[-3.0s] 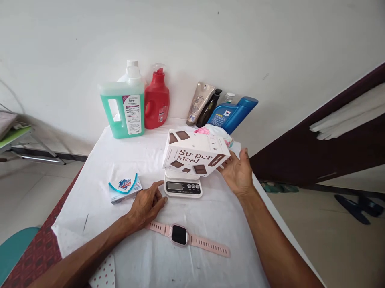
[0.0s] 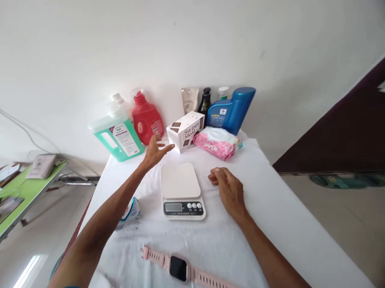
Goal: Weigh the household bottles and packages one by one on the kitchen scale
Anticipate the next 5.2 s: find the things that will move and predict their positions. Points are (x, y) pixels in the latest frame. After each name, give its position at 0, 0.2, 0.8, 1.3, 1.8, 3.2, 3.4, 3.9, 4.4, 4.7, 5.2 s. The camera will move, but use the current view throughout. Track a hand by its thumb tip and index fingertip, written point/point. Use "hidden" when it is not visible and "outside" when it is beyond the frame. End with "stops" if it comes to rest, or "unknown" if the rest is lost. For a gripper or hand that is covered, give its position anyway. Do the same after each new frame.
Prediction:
small white and blue soap box: (130, 211) (130, 211) (127, 206) (177, 171) (176, 172) (176, 172) (176, 172) (180, 167) (199, 107) (197, 111) (197, 111)
left hand: (174, 143)/(162, 134) (139, 153)/(132, 143) (129, 211)/(126, 197) (181, 179)/(177, 163) (143, 168)/(145, 171) (149, 175)/(147, 174) (152, 171)/(149, 169) (180, 171)/(175, 161) (199, 110)/(189, 108) (197, 114)/(182, 102) (100, 127)/(97, 131)
right hand: (216, 166)/(212, 174) (214, 167)/(211, 174) (213, 168)/(210, 174) (218, 166)/(213, 175) (217, 167)/(215, 176) (213, 172)/(211, 174) (214, 171)/(211, 174) (217, 172)/(213, 174) (217, 170)/(213, 174) (215, 172)/(212, 175) (210, 171)/(210, 172)

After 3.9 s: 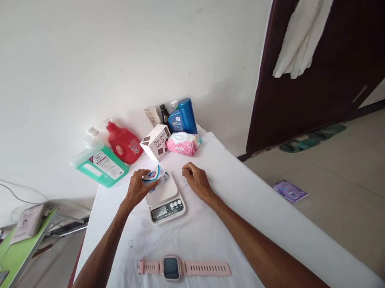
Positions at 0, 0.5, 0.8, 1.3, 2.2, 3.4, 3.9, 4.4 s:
small white and blue soap box: (155, 176) (157, 125) (153, 129) stops
clear jug of green disinfectant: (100, 163) (100, 163) (100, 163) (102, 163) (79, 220) (137, 164) (142, 161) (142, 161)
left hand: (157, 180)/(152, 172) (159, 127)/(153, 127) (158, 130)/(145, 124) (81, 163)/(80, 167) (59, 221)/(54, 245) (88, 177)/(116, 174) (127, 188)/(131, 197) (130, 190)/(131, 196)

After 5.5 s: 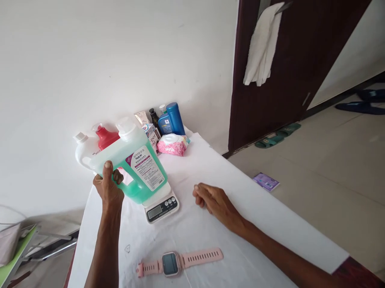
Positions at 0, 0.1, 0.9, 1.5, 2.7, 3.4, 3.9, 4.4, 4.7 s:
clear jug of green disinfectant: (132, 165) (137, 156) (175, 137) (170, 139) stops
red detergent bottle: (106, 138) (106, 138) (106, 138) (106, 138) (89, 199) (120, 177) (133, 170) stops
left hand: (109, 158)/(107, 172) (113, 147)/(110, 163) (157, 125)/(153, 140) (135, 139)/(134, 142) (83, 200)/(76, 218) (103, 181)/(100, 202) (124, 173)/(116, 190) (104, 183)/(118, 185) (108, 194)/(123, 198)
right hand: (195, 183)/(196, 197) (196, 187)/(199, 203) (198, 190)/(204, 203) (192, 193)/(201, 206) (189, 191)/(198, 203) (191, 191)/(199, 203) (192, 191)/(199, 203) (190, 195)/(196, 205) (181, 211)/(190, 217)

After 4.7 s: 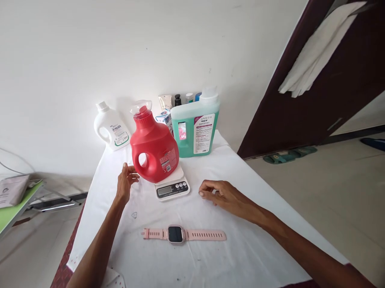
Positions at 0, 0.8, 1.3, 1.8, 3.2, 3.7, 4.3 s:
red detergent bottle: (154, 149) (154, 149) (154, 149) (154, 149) (208, 141) stops
pink smartwatch: (176, 234) (169, 246) (175, 245) stops
left hand: (126, 162)/(137, 170) (137, 169)/(140, 177) (136, 169)/(140, 177) (127, 162)/(134, 165) (204, 132)/(190, 147) (184, 137)/(180, 142) (151, 156)/(155, 157)
right hand: (198, 192)/(203, 199) (156, 236)/(156, 242) (168, 218)/(173, 224) (172, 222)/(179, 224) (171, 222)/(181, 225) (171, 220)/(176, 224) (186, 180)/(188, 177)

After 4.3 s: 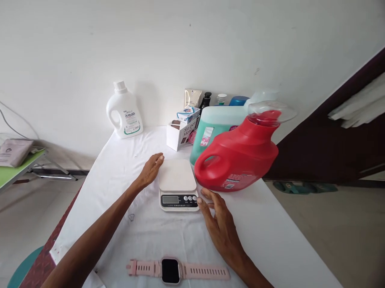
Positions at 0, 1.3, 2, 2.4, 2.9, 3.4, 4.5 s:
white detergent bottle: (125, 111) (127, 112) (72, 165) (77, 168) (163, 146) (163, 146) (157, 144)
left hand: (163, 155)/(166, 157) (124, 111)/(121, 121) (62, 163)/(57, 178) (48, 172)/(38, 197) (147, 145)/(132, 162) (150, 151)/(139, 167) (130, 167)/(134, 181)
right hand: (200, 196)/(200, 191) (194, 198)/(195, 203) (200, 226)/(198, 202) (210, 230)/(212, 203) (211, 229)/(213, 204) (217, 227)/(211, 214) (182, 221)/(197, 232)

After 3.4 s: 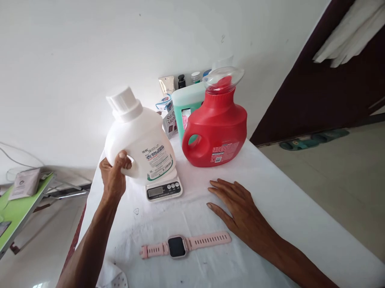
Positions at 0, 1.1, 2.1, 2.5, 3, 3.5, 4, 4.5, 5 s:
white detergent bottle: (140, 142) (142, 141) (140, 147) (144, 147) (229, 148) (234, 147) (242, 144) stops
left hand: (125, 150)/(123, 167) (122, 169)/(131, 181) (99, 150)/(119, 158) (115, 144)/(111, 162) (207, 139)/(180, 162) (217, 143)/(197, 160) (153, 129)/(145, 131) (168, 127)/(156, 123) (161, 122)/(145, 112)
right hand: (211, 201)/(206, 191) (177, 204)/(194, 210) (178, 217)/(196, 219) (177, 231)/(195, 231) (175, 231)/(194, 231) (177, 231)/(198, 232) (177, 225)/(193, 226) (178, 223)/(193, 225) (178, 221)/(193, 224)

